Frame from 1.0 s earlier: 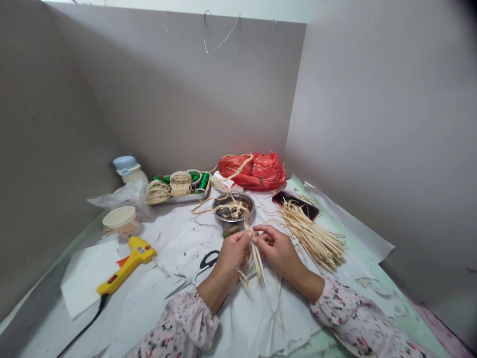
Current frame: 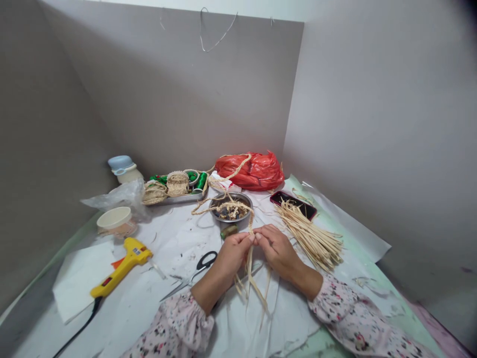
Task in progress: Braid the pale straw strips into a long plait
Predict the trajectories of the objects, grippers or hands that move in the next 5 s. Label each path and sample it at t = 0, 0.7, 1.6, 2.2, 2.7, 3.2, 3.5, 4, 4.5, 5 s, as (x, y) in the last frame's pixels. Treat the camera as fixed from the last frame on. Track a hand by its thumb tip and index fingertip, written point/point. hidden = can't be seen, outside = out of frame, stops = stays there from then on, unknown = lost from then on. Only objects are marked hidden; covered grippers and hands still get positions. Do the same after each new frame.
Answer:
pale straw plait with loose ends: (251, 218) (253, 219) (255, 226) (261, 222) (265, 217) (267, 216) (264, 218) (261, 222) (249, 220) (248, 220)
left hand: (260, 236)/(255, 246) (251, 238)/(253, 249) (250, 243)/(255, 250) (253, 242)/(256, 250) (258, 250)/(260, 257) (246, 232)/(248, 240) (255, 235)/(256, 240) (258, 239)/(253, 254) (249, 237)/(248, 250) (253, 234)/(248, 245)
right hand: (259, 237)/(251, 240) (257, 240)/(251, 242) (258, 243)/(254, 245) (261, 238)/(258, 241) (262, 230)/(261, 233) (264, 229)/(265, 233) (257, 236)/(259, 239) (256, 240)/(253, 242) (255, 242)/(253, 248) (252, 255)/(248, 258)

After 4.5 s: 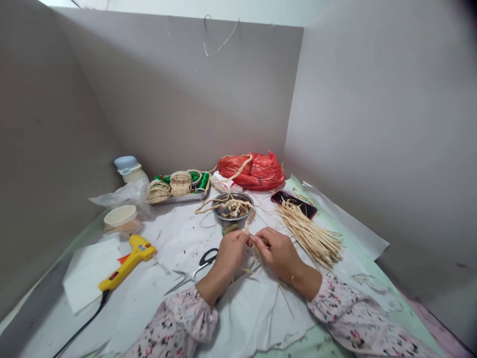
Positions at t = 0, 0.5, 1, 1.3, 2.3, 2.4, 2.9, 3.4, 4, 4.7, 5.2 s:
pale straw plait with loose ends: (250, 218) (249, 218) (239, 216) (238, 214) (249, 216) (249, 216) (246, 215) (245, 215) (250, 216) (250, 216) (256, 218)
left hand: (250, 234)/(249, 246) (253, 231)/(249, 242) (244, 224)/(239, 235) (245, 222)/(241, 233) (252, 227)/(252, 238) (253, 228)/(251, 239) (252, 226)/(250, 238) (252, 226)/(250, 237) (255, 227)/(253, 239) (256, 229)/(251, 243) (261, 234)/(255, 245)
right hand: (255, 239)/(254, 245) (253, 251)/(249, 254) (264, 227)/(267, 239) (266, 237)/(267, 238) (259, 235)/(253, 228) (258, 236)/(252, 230) (254, 235)/(252, 227) (252, 235)/(249, 227) (255, 236)/(254, 230) (258, 236)/(249, 231) (261, 232)/(252, 225)

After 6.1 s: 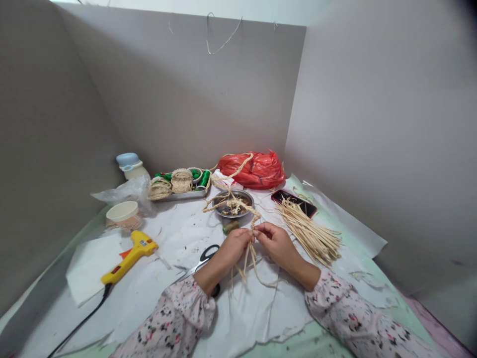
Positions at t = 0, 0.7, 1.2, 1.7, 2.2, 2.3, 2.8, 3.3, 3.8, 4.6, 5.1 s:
left hand: (256, 234)/(252, 242) (257, 231)/(251, 242) (258, 230)/(250, 241) (254, 234)/(252, 245) (253, 233)/(254, 241) (253, 233)/(253, 242) (254, 237)/(253, 244) (252, 238)/(251, 246) (253, 235)/(253, 244) (250, 233)/(251, 243) (258, 243)/(259, 250)
right hand: (256, 233)/(252, 234) (257, 239)/(254, 237) (260, 239)/(256, 236) (256, 237)/(254, 232) (257, 234)/(253, 238) (257, 235)/(253, 237) (257, 234)/(254, 242) (256, 237)/(254, 242) (256, 234)/(255, 237) (256, 231)/(259, 237) (259, 227)/(261, 231)

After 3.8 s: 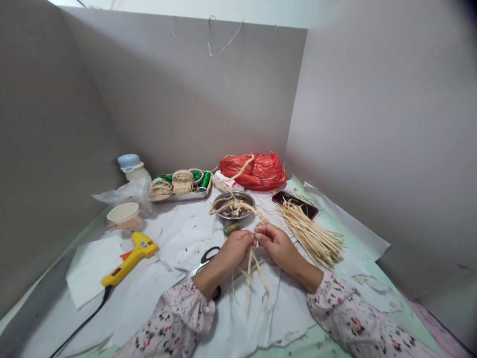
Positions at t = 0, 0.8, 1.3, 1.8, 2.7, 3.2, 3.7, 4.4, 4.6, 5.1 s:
pale straw plait with loose ends: (263, 220) (266, 218) (267, 217) (270, 213) (265, 218) (254, 217) (247, 216) (243, 216) (245, 216) (248, 217)
left hand: (255, 237)/(254, 245) (251, 234)/(253, 245) (259, 245)/(260, 252) (244, 223)/(249, 234) (260, 233)/(255, 246) (254, 232)/(251, 242) (252, 230)/(249, 238) (247, 227)/(246, 233) (249, 228)/(249, 234) (253, 231)/(253, 238)
right hand: (257, 236)/(257, 239) (258, 233)/(260, 238) (261, 228)/(263, 233) (265, 224)/(269, 233) (256, 233)/(256, 237) (256, 236)/(256, 242) (252, 248)/(250, 252) (281, 225)/(280, 226) (292, 228)/(287, 228) (289, 206)/(289, 207)

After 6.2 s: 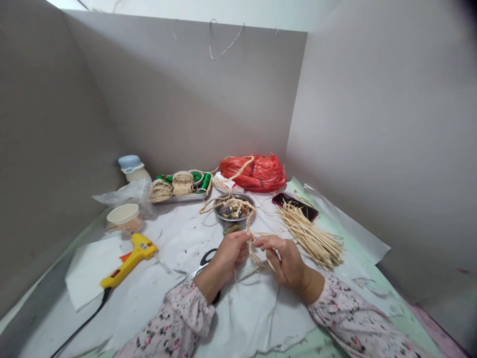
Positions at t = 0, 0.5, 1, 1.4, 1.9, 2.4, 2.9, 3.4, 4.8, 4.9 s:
pale straw plait with loose ends: (249, 219) (250, 220) (251, 220) (240, 217) (239, 217) (240, 217) (241, 217) (242, 217) (249, 217) (253, 218)
single pale straw strip: (267, 259) (253, 265) hidden hidden hidden hidden hidden hidden hidden hidden
left hand: (254, 233)/(249, 243) (255, 234)/(250, 244) (255, 233)/(252, 242) (246, 225)/(246, 233) (244, 225)/(246, 232) (246, 226)/(247, 234) (246, 226)/(247, 234) (247, 227)/(248, 234) (256, 232)/(255, 239) (259, 234)/(257, 242)
right hand: (268, 254)/(262, 249) (262, 276)/(252, 275) (260, 239)/(255, 239) (258, 247)/(261, 245) (261, 243)/(268, 238) (265, 244)/(263, 245) (262, 243)/(262, 247) (264, 239)/(260, 227) (262, 237)/(257, 230) (268, 231)/(260, 227)

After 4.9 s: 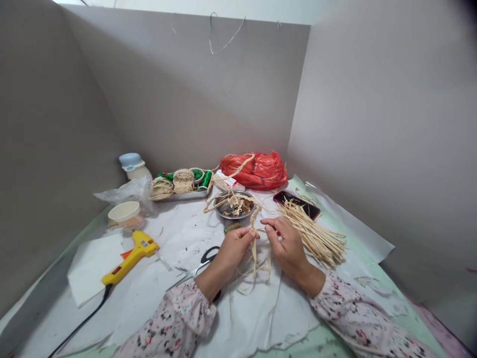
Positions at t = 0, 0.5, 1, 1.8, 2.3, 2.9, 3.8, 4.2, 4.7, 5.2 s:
pale straw plait with loose ends: (253, 216) (261, 217) (261, 220) (269, 217) (270, 215) (272, 216) (268, 221) (259, 219) (251, 216) (260, 219)
left hand: (259, 232)/(258, 239) (261, 236)/(258, 245) (254, 237)/(257, 246) (261, 243)/(264, 246) (265, 245)/(262, 261) (259, 231)/(256, 237) (256, 237)/(253, 246) (254, 232)/(251, 243) (254, 227)/(246, 239) (257, 232)/(251, 243)
right hand: (269, 228)/(261, 224) (261, 235)/(255, 236) (259, 238)/(255, 240) (263, 231)/(260, 232) (273, 220)/(275, 224) (261, 233)/(263, 237) (258, 234)/(255, 240) (258, 237)/(254, 242) (255, 246)/(255, 252) (264, 228)/(263, 221)

